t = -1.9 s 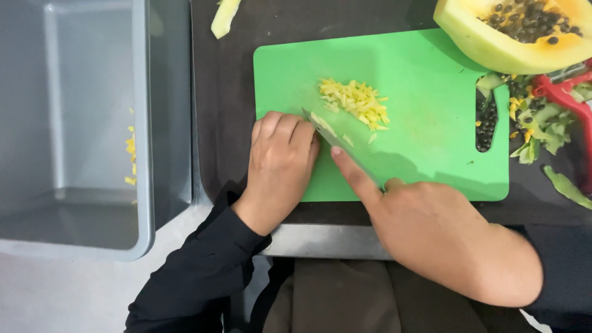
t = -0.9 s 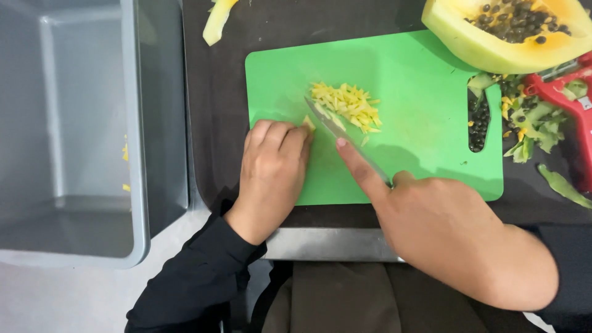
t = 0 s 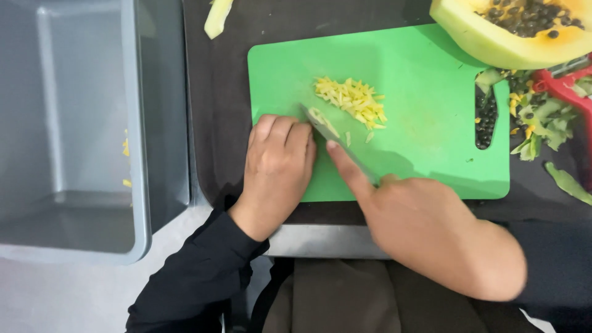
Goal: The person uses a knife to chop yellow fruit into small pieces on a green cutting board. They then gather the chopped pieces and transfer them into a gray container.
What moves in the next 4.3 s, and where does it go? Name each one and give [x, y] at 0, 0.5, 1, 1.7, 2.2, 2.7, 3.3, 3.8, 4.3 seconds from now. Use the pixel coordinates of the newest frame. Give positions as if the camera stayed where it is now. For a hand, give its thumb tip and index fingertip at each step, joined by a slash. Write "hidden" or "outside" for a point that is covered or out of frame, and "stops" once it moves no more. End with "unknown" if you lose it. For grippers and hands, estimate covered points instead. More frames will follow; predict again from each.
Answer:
knife with wooden handle: [350, 155] [337, 150] [341, 153] [340, 153] [366, 139] [365, 156] [364, 164] stops
left hand: [307, 132]/[307, 137] [306, 132]/[303, 146] [302, 132]/[302, 143] [300, 129]/[301, 144] [308, 129]/[301, 147] [334, 154]/[319, 120] [359, 188]/[354, 120] [354, 188]/[341, 117] [352, 186]/[331, 105]
right hand: [390, 203]/[335, 150] [373, 193]/[322, 146] [387, 205]/[333, 152] [391, 208]/[335, 151] [418, 175]/[346, 135] [410, 201]/[381, 182] [400, 204]/[385, 199] [405, 203]/[387, 199] [406, 199]/[388, 196]

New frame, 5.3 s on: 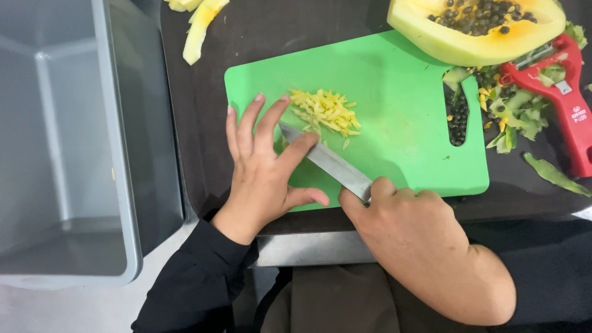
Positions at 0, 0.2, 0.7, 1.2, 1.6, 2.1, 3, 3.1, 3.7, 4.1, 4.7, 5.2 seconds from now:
knife with wooden handle: [342, 172] [344, 173] [359, 200] [358, 179] [336, 168] [322, 158] [322, 158] [328, 147] [310, 142] [321, 146] [313, 138] [302, 144]
left hand: [332, 204]/[315, 138] [323, 205]/[303, 116] [280, 146]/[278, 141] [281, 143]/[281, 147] [283, 143]/[279, 155] [278, 140]/[277, 155] [275, 141]/[273, 157] [274, 142]/[274, 156] [274, 139]/[273, 161] [277, 138]/[273, 157] [273, 136]/[269, 135] [259, 126]/[264, 145]
right hand: [379, 201]/[369, 209] [384, 205]/[372, 208] [420, 238]/[399, 239] [410, 217]/[392, 213] [389, 216]/[328, 172] [375, 209]/[315, 161] [364, 185]/[305, 162] [374, 176]/[313, 147] [355, 188]/[308, 150] [374, 198]/[326, 153] [358, 186]/[319, 142] [346, 189]/[307, 148]

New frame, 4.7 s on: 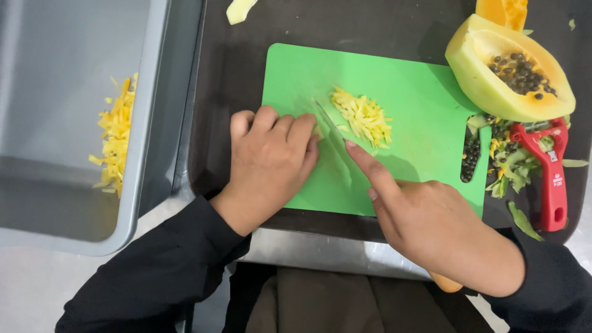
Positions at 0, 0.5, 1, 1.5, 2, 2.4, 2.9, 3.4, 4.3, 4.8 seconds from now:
knife with wooden handle: [346, 142] [336, 145] [327, 136] [342, 136] [340, 139] [349, 143] [357, 150] [362, 158] [365, 163] [357, 159]
left hand: [309, 129]/[307, 127] [299, 114]/[298, 135] [290, 118]/[298, 140] [297, 111]/[295, 139] [301, 110]/[302, 130] [306, 109]/[305, 128] [317, 116]/[313, 120] [318, 114]/[315, 121] [322, 123]/[320, 134] [323, 126]/[318, 136]
right hand: [378, 199]/[352, 148] [368, 200]/[342, 151] [363, 192]/[332, 143] [371, 194]/[346, 141] [356, 180]/[335, 130] [364, 183]/[344, 130] [365, 173]/[341, 124] [374, 178]/[346, 130] [376, 183]/[353, 134] [363, 181]/[346, 131]

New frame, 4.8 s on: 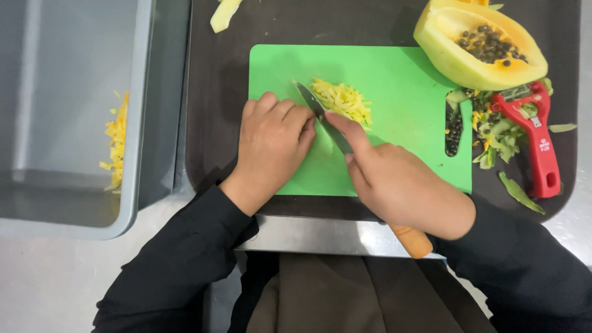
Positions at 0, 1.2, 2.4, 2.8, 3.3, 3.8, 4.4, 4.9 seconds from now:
knife with wooden handle: [340, 142] [333, 132] [317, 107] [340, 123] [337, 124] [335, 131] [337, 119] [340, 136]
left hand: [309, 116]/[305, 126] [305, 113]/[301, 128] [306, 115]/[298, 122] [312, 126]/[312, 112] [303, 116]/[310, 122] [303, 119]/[307, 131] [289, 116]/[302, 133] [293, 115]/[305, 130]
right hand: [348, 161]/[328, 117] [366, 185]/[326, 135] [358, 161]/[317, 107] [389, 158]/[332, 108] [402, 180]/[343, 135] [395, 186]/[338, 140] [402, 175]/[343, 121] [397, 198]/[339, 149]

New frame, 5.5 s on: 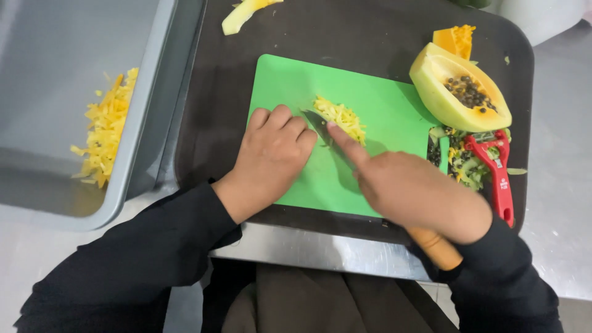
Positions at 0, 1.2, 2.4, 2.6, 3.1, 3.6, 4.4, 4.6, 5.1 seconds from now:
knife with wooden handle: [331, 142] [313, 129] [328, 167] [317, 133] [326, 156] [325, 144] [329, 148] [332, 145] [326, 146]
left hand: [287, 131]/[296, 148] [307, 131]/[296, 145] [305, 130]/[300, 142] [308, 131]/[296, 144] [304, 129]/[299, 142] [303, 126]/[297, 145] [313, 129]/[306, 140] [306, 127]/[303, 143] [308, 127]/[304, 138]
right hand: [366, 181]/[331, 127] [364, 197]/[318, 136] [347, 209]/[316, 153] [374, 202]/[323, 136] [362, 217]/[322, 158] [385, 217]/[331, 154] [384, 221]/[335, 159] [388, 216]/[338, 156] [382, 218]/[333, 155]

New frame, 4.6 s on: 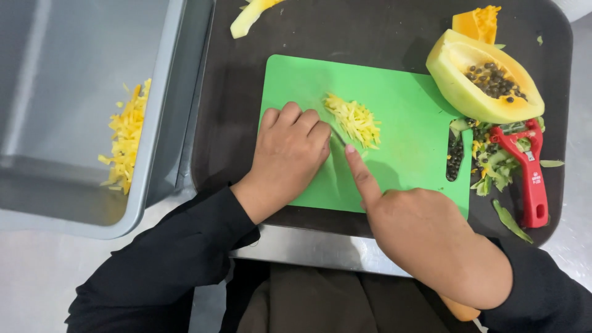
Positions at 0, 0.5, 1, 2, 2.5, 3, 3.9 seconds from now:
knife with wooden handle: [344, 144] [338, 145] [388, 179] [409, 162] [398, 173] [451, 185] [447, 189]
left hand: [317, 128]/[314, 144] [319, 128]/[315, 139] [351, 155]/[355, 148] [355, 161]/[340, 121] [351, 138]/[351, 143] [330, 122]/[338, 118] [333, 128]/[369, 133]
right hand: [405, 216]/[351, 155] [398, 218]/[346, 154] [395, 219]/[353, 176] [471, 200]/[459, 163] [463, 206]/[447, 171] [528, 232]/[516, 187] [511, 231]/[497, 185]

